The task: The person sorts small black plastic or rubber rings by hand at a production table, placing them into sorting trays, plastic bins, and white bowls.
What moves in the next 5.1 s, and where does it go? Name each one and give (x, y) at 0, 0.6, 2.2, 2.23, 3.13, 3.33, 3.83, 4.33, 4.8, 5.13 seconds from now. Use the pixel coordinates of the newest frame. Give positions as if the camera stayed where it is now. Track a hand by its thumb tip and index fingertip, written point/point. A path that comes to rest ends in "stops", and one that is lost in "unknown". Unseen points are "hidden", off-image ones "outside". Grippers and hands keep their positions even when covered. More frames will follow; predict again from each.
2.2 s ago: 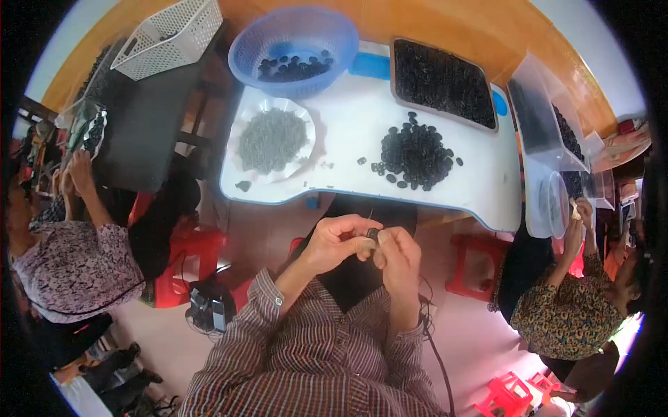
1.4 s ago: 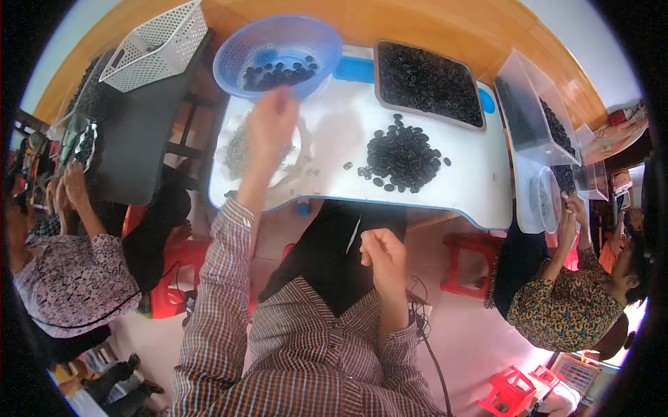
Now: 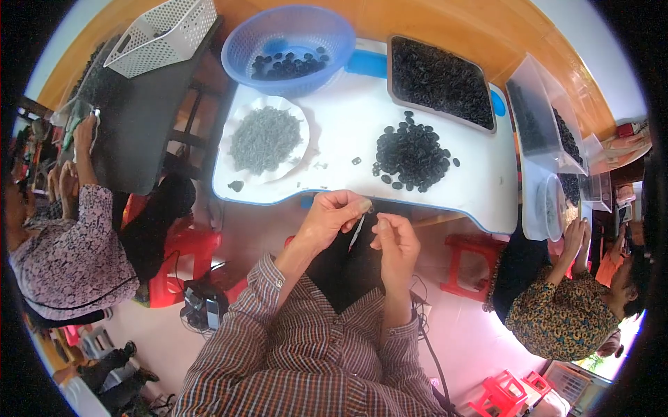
small black square clip: (371, 210) (368, 217) (359, 223) (359, 223) (356, 225) (354, 222) (362, 224) (360, 224) stops
left hand: (364, 202)/(367, 206) (365, 214)/(365, 222) (353, 220)/(357, 224) (353, 220)/(357, 224) (350, 219)/(354, 222) (351, 218)/(354, 224) (334, 207)/(330, 208) (316, 196)/(313, 192) (308, 174)/(305, 175) (311, 173)/(308, 178)
right hand: (384, 221)/(380, 216) (377, 224)/(374, 225) (369, 228)/(365, 231) (369, 229)/(365, 232) (365, 233)/(366, 223) (363, 232)/(361, 224) (367, 226)/(368, 224) (362, 227)/(362, 220) stops

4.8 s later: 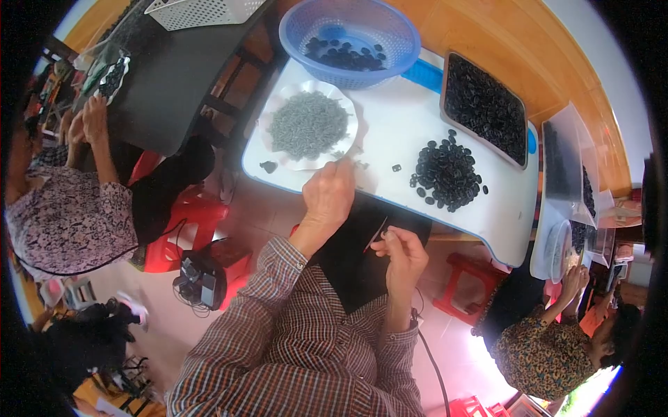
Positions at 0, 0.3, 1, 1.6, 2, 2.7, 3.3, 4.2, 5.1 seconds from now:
small black square clip: (387, 231) (386, 233) (389, 232) (388, 232) (392, 234) (399, 238) (402, 236) (392, 240) (391, 239)
left hand: (348, 170)/(345, 170) (352, 169)/(347, 174) (350, 190)/(353, 183) (350, 194)/(354, 186) (356, 198)/(357, 193) (387, 236)/(388, 236) (390, 235)/(390, 238) (386, 222)/(390, 234) (386, 225)/(390, 234)
right hand: (392, 234)/(391, 228) (391, 235)/(394, 227) (393, 234)/(395, 228) (392, 234)/(395, 226) (397, 236)/(397, 228) (405, 242)/(405, 234) (411, 240)/(411, 233) (400, 243)/(408, 232) (397, 243)/(406, 233)

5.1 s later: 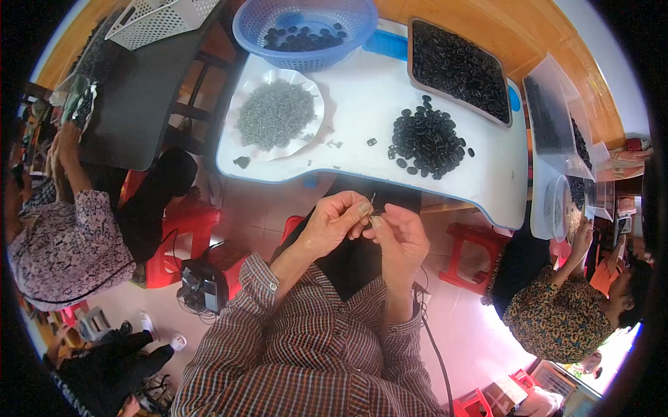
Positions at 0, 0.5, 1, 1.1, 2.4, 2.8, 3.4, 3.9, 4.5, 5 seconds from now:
small black square clip: (372, 217) (371, 217) (370, 218) (371, 218) (377, 215) (378, 217) (382, 214) (392, 213) (404, 211) (404, 210)
tiny grey spring: (369, 214) hidden hidden hidden hidden hidden hidden (389, 209) (400, 207) (400, 206)
black oval plastic cap: (401, 163) (401, 163) (401, 163) (401, 163) (401, 163) (401, 163) (401, 163) (401, 163) (396, 178) (392, 191)
left hand: (364, 203)/(371, 211) (365, 205)/(368, 211) (365, 206)/(368, 211) (366, 207)/(367, 212) (369, 209)/(370, 210) (371, 208)/(372, 211) (374, 209)/(376, 210) (381, 198)/(383, 197) (399, 170)/(400, 161) (385, 193)/(394, 178)
right hand: (379, 220)/(387, 208) (377, 220)/(388, 207) (377, 220)/(388, 208) (375, 220)/(388, 208) (381, 219)/(385, 208) (382, 220)/(385, 214) (386, 218)/(389, 208) (394, 216)/(392, 214) (407, 214)/(403, 212) (406, 214)/(403, 211)

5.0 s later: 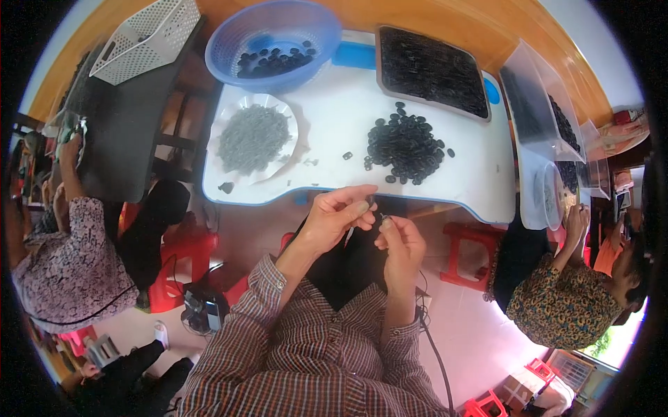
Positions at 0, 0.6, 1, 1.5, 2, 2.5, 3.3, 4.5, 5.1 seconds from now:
small black square clip: (385, 218) (380, 217) (373, 222) (372, 218) (368, 219) (353, 219) (344, 216) (344, 217) hidden
black oval plastic cap: (371, 201) (353, 211) (353, 218) (349, 219) (345, 220) (331, 213) (332, 208) (334, 211) (338, 216)
left hand: (364, 203)/(372, 187) (345, 211)/(354, 200) (346, 217)/(350, 209) (349, 226)/(355, 204) (344, 226)/(350, 205) (327, 215)/(336, 198) (328, 218)/(337, 196) (332, 218)/(342, 199) (336, 224)/(346, 203)
right hand: (387, 221)/(385, 219) (385, 222)/(379, 220) (373, 228)/(369, 224) (375, 223)/(370, 219) (371, 223)/(367, 219) (359, 222)/(355, 219) (349, 217)/(346, 215) (351, 219)/(348, 219) (352, 221)/(350, 221)

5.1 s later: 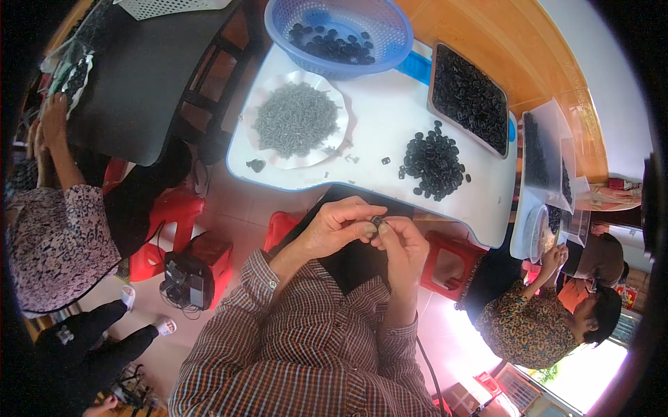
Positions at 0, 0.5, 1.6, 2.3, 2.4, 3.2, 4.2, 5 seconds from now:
left hand: (370, 227)/(384, 210) (369, 227)/(384, 211) (366, 230)/(381, 215) (367, 234)/(381, 218) (366, 234)/(380, 219) (363, 237)/(377, 223) (372, 231)/(381, 216) (344, 63)/(334, 56)
right hand: (385, 227)/(382, 226) (383, 227)/(381, 226) (382, 231)/(381, 223) (382, 233)/(380, 231) (381, 233)/(379, 231) (375, 235)/(373, 233) (384, 226)/(379, 228) (402, 276)/(400, 260)

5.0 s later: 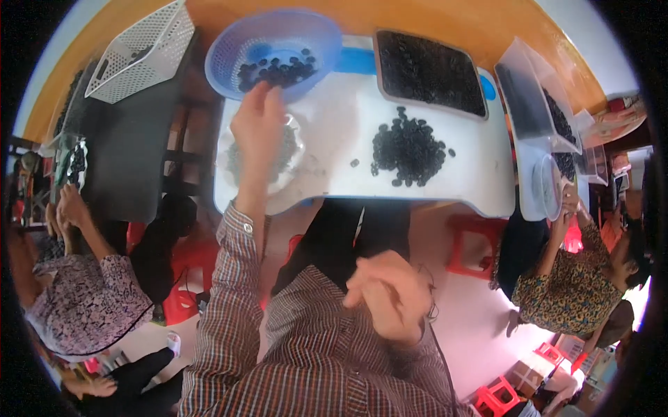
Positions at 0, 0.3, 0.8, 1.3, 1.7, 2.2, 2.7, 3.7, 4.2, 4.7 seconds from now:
small black square clip: (375, 172) (375, 172) hidden hidden hidden (359, 215) (359, 215) (352, 221) hidden hidden
left hand: (275, 89)/(269, 85) (379, 188)/(378, 182) (382, 177)/(374, 169) (372, 180)/(365, 175) (366, 186)/(361, 181) (356, 211)/(357, 209) (347, 210)/(357, 210) (347, 217)/(349, 219) (323, 188)/(318, 177) (318, 195)/(316, 185)
right hand: (366, 274)/(357, 258) (380, 404)/(382, 358) (427, 391)/(465, 385) (368, 233)/(372, 218) (378, 215)/(377, 207) (365, 216)/(362, 211) (369, 214)/(363, 217) (354, 220)/(354, 223) stops

